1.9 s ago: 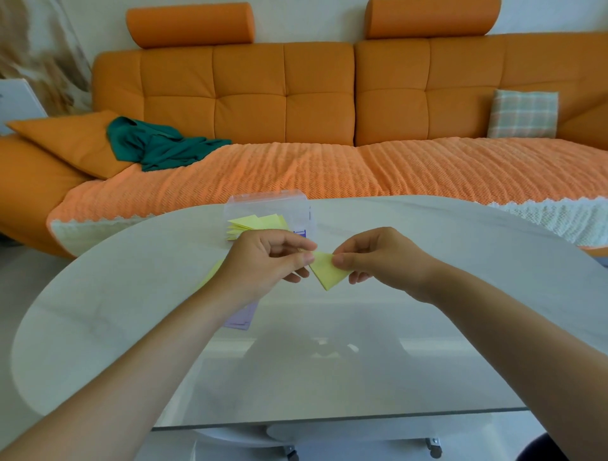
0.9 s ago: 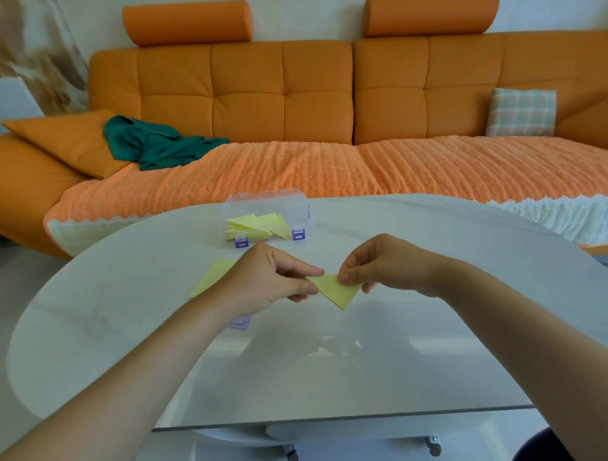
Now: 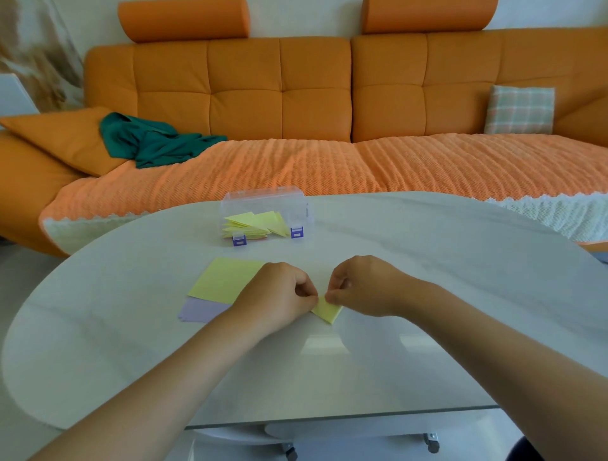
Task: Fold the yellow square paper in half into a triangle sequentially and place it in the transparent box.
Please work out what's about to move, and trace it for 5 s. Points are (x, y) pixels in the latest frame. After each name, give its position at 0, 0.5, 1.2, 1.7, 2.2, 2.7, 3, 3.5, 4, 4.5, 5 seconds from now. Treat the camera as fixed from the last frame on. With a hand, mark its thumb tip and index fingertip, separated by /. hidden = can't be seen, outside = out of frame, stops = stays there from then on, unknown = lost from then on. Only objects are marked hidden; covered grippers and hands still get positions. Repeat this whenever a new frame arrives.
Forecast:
yellow folded paper triangle: (328, 310) (330, 315) (336, 305) (337, 308) (334, 307) (330, 313) (328, 307) (327, 303) (321, 280) (317, 275) (323, 294)
left hand: (313, 298)/(316, 301) (310, 304)/(327, 309) (327, 329)/(343, 309) (335, 328)/(346, 306) (329, 337)/(341, 321) (340, 327)/(335, 304) (334, 310)/(333, 296) (336, 315)/(334, 289) (315, 278)/(316, 272) (310, 242)/(318, 257) (318, 273)/(316, 280)
right hand: (326, 295)/(331, 298) (327, 297)/(329, 302) (335, 303)/(335, 297) (345, 289)/(348, 288) (340, 299)/(346, 289) (339, 298)/(343, 291) (341, 297)/(343, 291) (331, 310)/(328, 293) (330, 305)/(323, 271) (324, 260)/(324, 265) (323, 268)/(324, 278)

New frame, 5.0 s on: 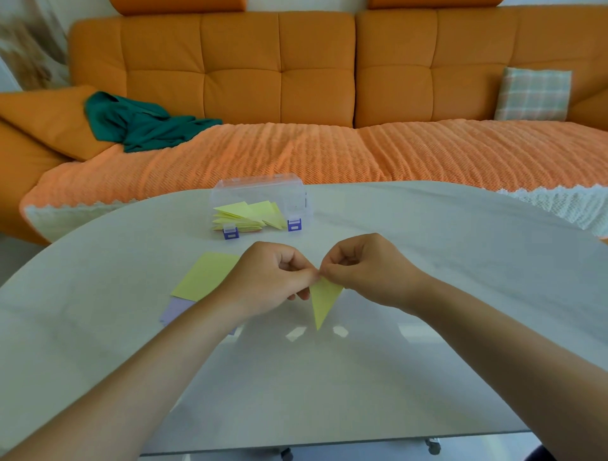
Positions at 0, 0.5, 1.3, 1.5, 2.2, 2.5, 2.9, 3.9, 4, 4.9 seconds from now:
yellow folded paper triangle: (323, 297) (306, 286) (312, 278) (310, 267) (319, 276) (329, 269) (325, 258) (269, 205) (269, 206) (268, 216)
left hand: (318, 273)/(315, 281) (293, 271)/(292, 278) (285, 267)/(292, 274) (288, 243)/(296, 251) (309, 259)/(316, 269) (308, 267)/(314, 278) (291, 244)/(297, 244) (242, 230)/(241, 209) stops
right hand: (324, 268)/(325, 279) (344, 260)/(344, 268) (330, 254)/(331, 263) (333, 248)/(332, 259) (321, 255)/(321, 261) (326, 243)/(326, 252) (326, 234)/(326, 241) (273, 200)/(279, 199) (273, 201)/(280, 202) (276, 199)/(255, 204)

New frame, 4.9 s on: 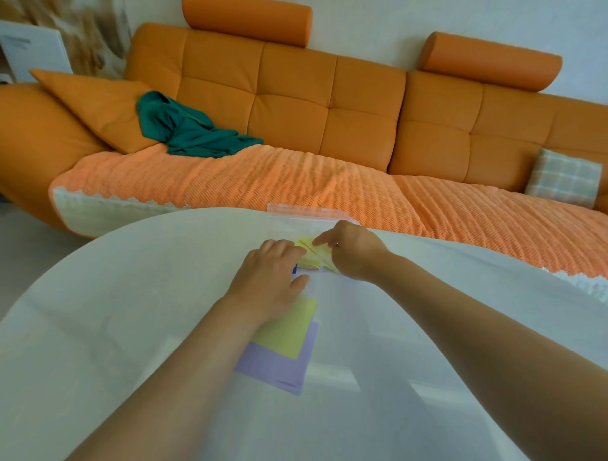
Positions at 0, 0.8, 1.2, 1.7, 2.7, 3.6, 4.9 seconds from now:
yellow paper sheet: (287, 327) (287, 327) (280, 322) (271, 325) (409, 336) (453, 348) (463, 340)
left hand: (306, 270)/(305, 245) (304, 263)/(304, 232) (275, 330)/(266, 281) (274, 340)/(261, 268) (362, 317)/(368, 311) (405, 320)/(407, 318) (414, 313)/(422, 301)
right hand: (342, 241)/(314, 239) (333, 242)/(315, 235) (279, 331)/(289, 288) (283, 318)/(290, 281) (398, 353)/(399, 347) (414, 318)/(420, 326) (417, 308)/(415, 321)

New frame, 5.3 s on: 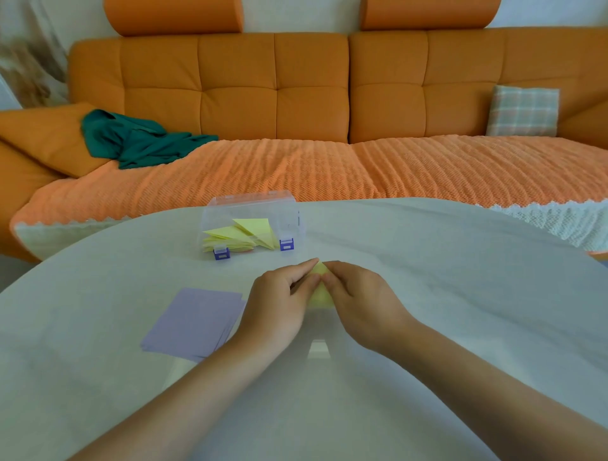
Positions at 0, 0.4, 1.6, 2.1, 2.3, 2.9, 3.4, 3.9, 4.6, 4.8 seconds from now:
yellow paper sheet: (320, 289) (322, 291) (329, 320) (331, 321) (332, 321) (327, 315) (328, 321) (317, 325) (314, 315) (318, 318)
left hand: (315, 274)/(315, 255) (315, 273)/(317, 252) (316, 319)/(334, 311) (322, 356)/(344, 326) (322, 360)/(332, 341) (335, 370)/(348, 331) (317, 362)/(314, 353) (273, 363)/(274, 360) (316, 360)/(320, 320) (316, 357)/(323, 319)
right hand: (329, 271)/(313, 279) (327, 271)/(316, 280) (325, 294)/(321, 289) (338, 306)/(330, 320) (334, 307)/(328, 313) (345, 326)/(333, 329) (361, 350)/(346, 343) (354, 346)/(341, 343) (346, 335)/(331, 323) (363, 329)/(350, 324)

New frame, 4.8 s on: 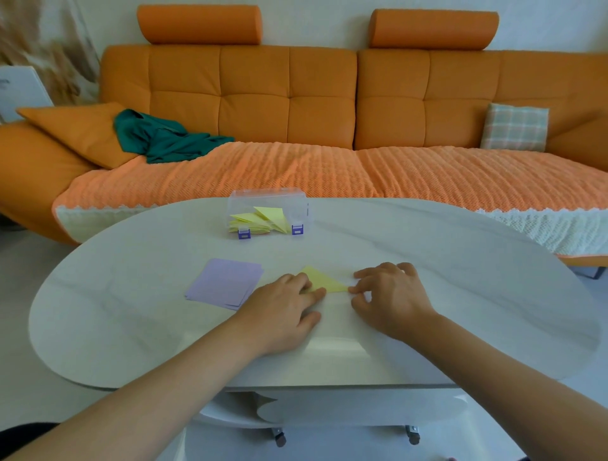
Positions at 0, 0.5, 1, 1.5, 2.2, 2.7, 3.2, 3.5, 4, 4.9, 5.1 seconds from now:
yellow paper sheet: (322, 281) (324, 282) (322, 275) (318, 279) (313, 281) (307, 276) (312, 270) (320, 258) (313, 283) (315, 240) (317, 240)
left hand: (320, 307)/(326, 283) (310, 283)/(317, 268) (312, 276)/(318, 270) (315, 264)/(312, 272) (309, 263)/(307, 271) (302, 262)/(302, 269) (307, 254)/(309, 260) (275, 254)/(273, 262) (316, 262)/(315, 270) (322, 249)/(323, 239) (312, 240)/(325, 243)
right hand: (356, 291)/(347, 289) (332, 292)/(330, 271) (324, 278)/(316, 263) (330, 260)/(327, 263) (328, 262)/(327, 265) (324, 258)/(320, 257) (325, 253)/(323, 258) (343, 239)/(341, 245) (327, 255)/(320, 258) (323, 246)/(325, 250) (325, 244)/(331, 251)

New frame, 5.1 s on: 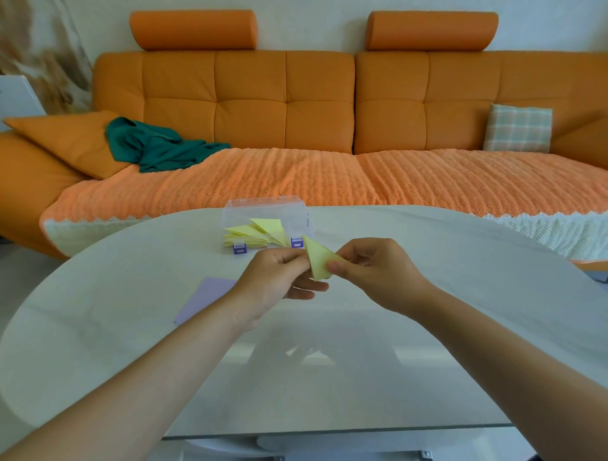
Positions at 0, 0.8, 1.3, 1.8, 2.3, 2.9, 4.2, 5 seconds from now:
yellow paper sheet: (319, 259) (327, 267) (330, 269) (337, 293) (327, 319) (336, 319) stops
left hand: (313, 258)/(328, 261) (321, 252)/(326, 252) (315, 262)/(322, 248) (317, 288)/(323, 276) (310, 307)/(316, 311) (309, 316)/(328, 322) (343, 334)/(348, 312) (337, 344)/(337, 321)
right hand: (328, 262)/(335, 271) (331, 262)/(337, 264) (333, 260)/(334, 266) (333, 284)/(335, 289) (324, 307)/(330, 308) (322, 311)/(329, 304) (344, 292)/(343, 293) (339, 304)/(339, 297)

